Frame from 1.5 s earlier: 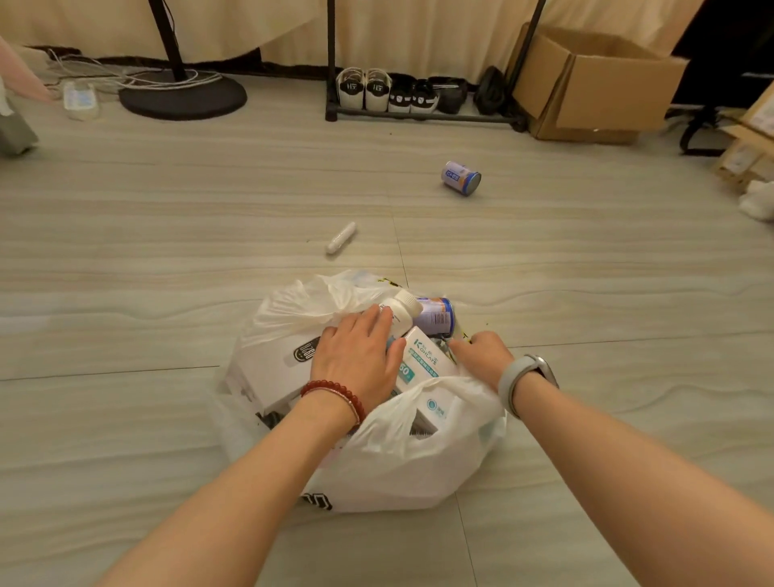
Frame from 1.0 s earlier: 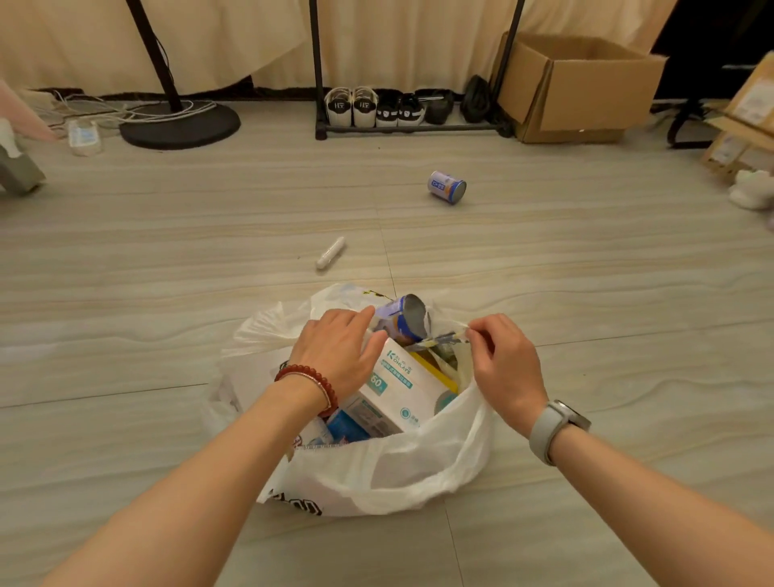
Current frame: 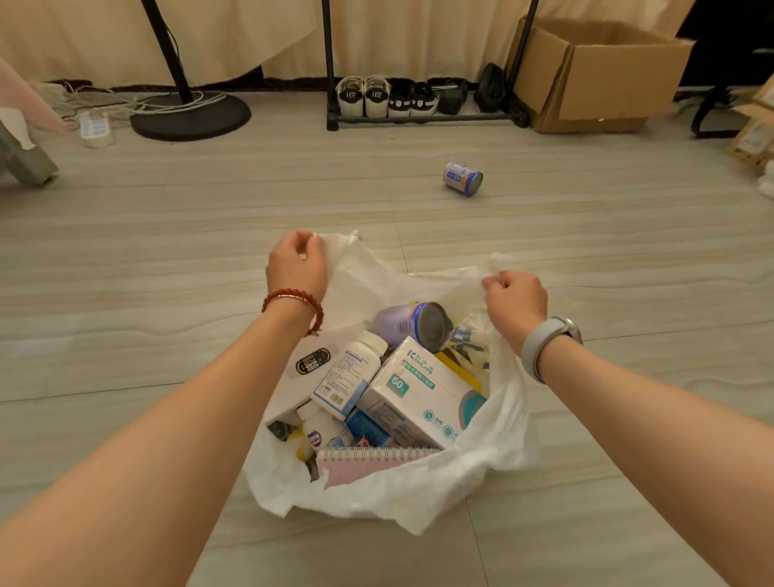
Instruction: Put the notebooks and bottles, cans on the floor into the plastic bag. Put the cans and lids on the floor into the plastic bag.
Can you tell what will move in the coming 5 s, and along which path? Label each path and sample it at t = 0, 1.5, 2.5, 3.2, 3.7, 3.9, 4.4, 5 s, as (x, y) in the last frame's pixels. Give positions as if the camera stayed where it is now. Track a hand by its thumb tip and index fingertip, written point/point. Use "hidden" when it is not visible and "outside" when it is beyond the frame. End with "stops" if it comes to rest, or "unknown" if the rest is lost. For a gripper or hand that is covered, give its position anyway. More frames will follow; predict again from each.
white printed plastic bag: (389, 387) (392, 400) (392, 400) (392, 400) (392, 400) (392, 400) (392, 400) (394, 408)
red can: hidden outside outside (349, 326) (415, 243) (419, 227) (463, 274) (454, 298)
stack of black round lids: hidden outside (419, 543) (216, 381) (311, 335) (330, 316) (348, 341) (342, 329)
left hand: (313, 233)/(317, 236) outside (395, 560)/(380, 508) (195, 372)/(189, 354) (291, 326)/(281, 313) (309, 310)/(306, 296) (331, 327)/(328, 313) (327, 315)/(322, 302)
right hand: (492, 278)/(493, 299) outside (544, 416)/(561, 372) (406, 364)/(414, 302) (376, 320)/(364, 279) (368, 300)/(360, 269) (424, 316)/(402, 302) (448, 315)/(453, 321)

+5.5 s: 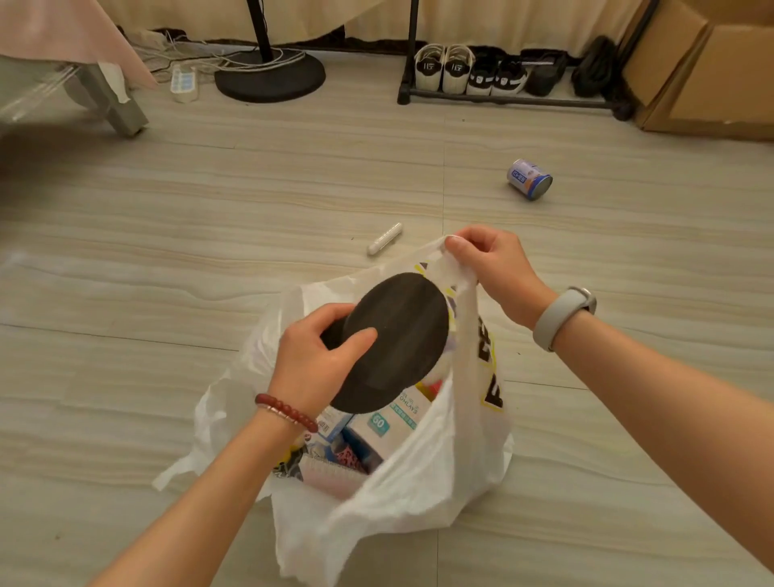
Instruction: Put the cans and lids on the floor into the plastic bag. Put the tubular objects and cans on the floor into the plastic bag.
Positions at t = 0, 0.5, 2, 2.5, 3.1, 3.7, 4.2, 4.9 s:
white printed plastic bag: (375, 418) (362, 413) (420, 418) (442, 404) (438, 460) (469, 518) stops
stack of black round lids: (387, 341) (411, 331) (411, 331) hidden hidden hidden hidden hidden
left hand: (373, 324)/(374, 308) (343, 363)/(296, 306) (334, 417)/(315, 441) (255, 103)/(257, 154) (331, 319)/(325, 344) unknown
right hand: (446, 236)/(440, 248) (454, 282)/(459, 256) outside outside outside unknown

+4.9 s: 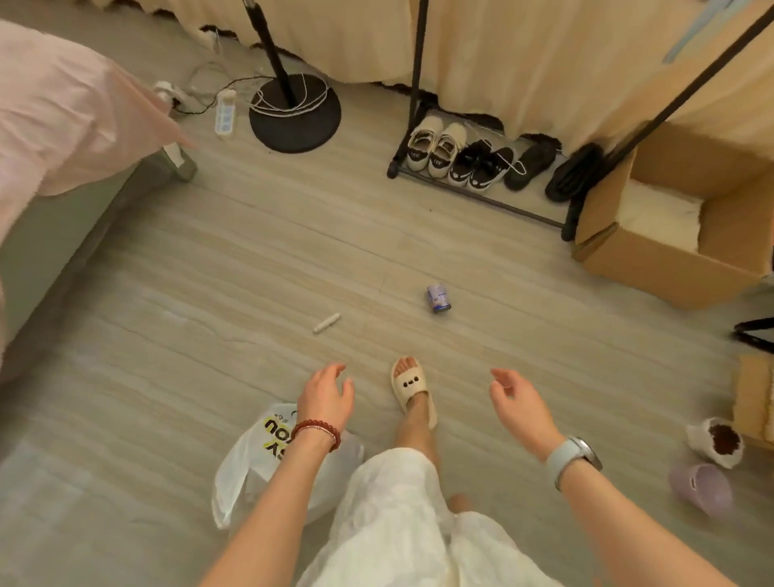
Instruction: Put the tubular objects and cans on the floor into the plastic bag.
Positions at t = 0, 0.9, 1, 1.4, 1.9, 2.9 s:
white printed plastic bag: (278, 466) (278, 466) (278, 466) (278, 466) (278, 466) (290, 486)
purple and blue can: (438, 298) (435, 295) (435, 296) (421, 302) (330, 336) (223, 515)
small white tube: (327, 323) (327, 323) (321, 326) (356, 329) (261, 437) (285, 573)
left hand: (347, 378)/(342, 367) (344, 324)/(331, 310) (338, 326)/(330, 316) (355, 324)/(350, 329) (262, 432)/(249, 436) (281, 571)/(285, 575)
right hand: (492, 385)/(489, 373) (424, 299)/(439, 282) (426, 299)/(438, 282) (407, 306)/(416, 289) (319, 352)/(318, 332) (237, 513)/(203, 509)

